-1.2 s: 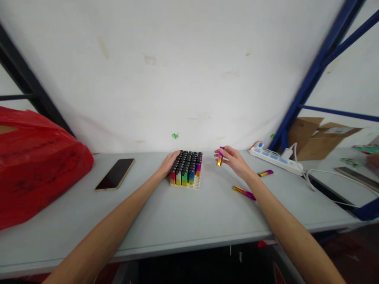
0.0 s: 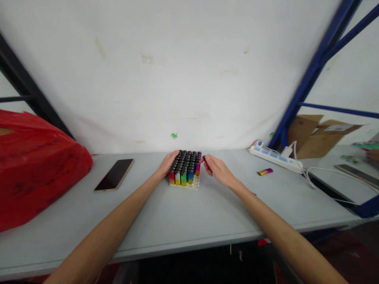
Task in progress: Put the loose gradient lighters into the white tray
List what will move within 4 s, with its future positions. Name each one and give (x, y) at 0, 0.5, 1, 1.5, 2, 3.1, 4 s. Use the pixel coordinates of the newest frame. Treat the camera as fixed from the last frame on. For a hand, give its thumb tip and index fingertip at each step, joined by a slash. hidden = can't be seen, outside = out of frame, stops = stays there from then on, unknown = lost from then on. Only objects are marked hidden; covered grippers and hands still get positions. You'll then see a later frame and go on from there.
purple-yellow gradient lighter: (207, 164) (200, 169) (199, 171) stops
purple-yellow gradient lighter: (248, 193) (248, 193) (248, 193) (248, 193) (247, 192) (212, 158) (211, 161)
right hand: (207, 156)/(203, 166) (199, 166)/(200, 168) (198, 173)/(197, 172) (205, 171)/(209, 173) (241, 191)/(241, 189) (209, 155)/(209, 161) (205, 160)/(208, 168)

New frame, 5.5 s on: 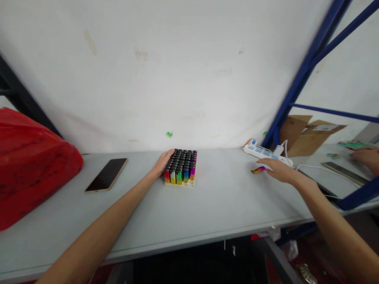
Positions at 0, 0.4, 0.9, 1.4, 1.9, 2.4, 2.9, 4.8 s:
purple-yellow gradient lighter: (259, 170) (250, 165) (216, 148) (201, 165) (203, 167) (200, 164) (193, 175) (199, 172)
left hand: (176, 150)/(179, 153) (176, 150)/(179, 153) (176, 150)/(179, 154) (175, 150)/(179, 154) (176, 150)/(179, 154) (176, 150)/(179, 154) (175, 150)/(179, 155) (168, 146)/(178, 147)
right hand: (264, 169)/(255, 164) (255, 165)/(254, 167) (216, 138)/(214, 146) (200, 157)/(202, 170) (202, 161)/(206, 172) (198, 166)/(196, 168) (192, 176)/(195, 175) (203, 145)/(197, 143)

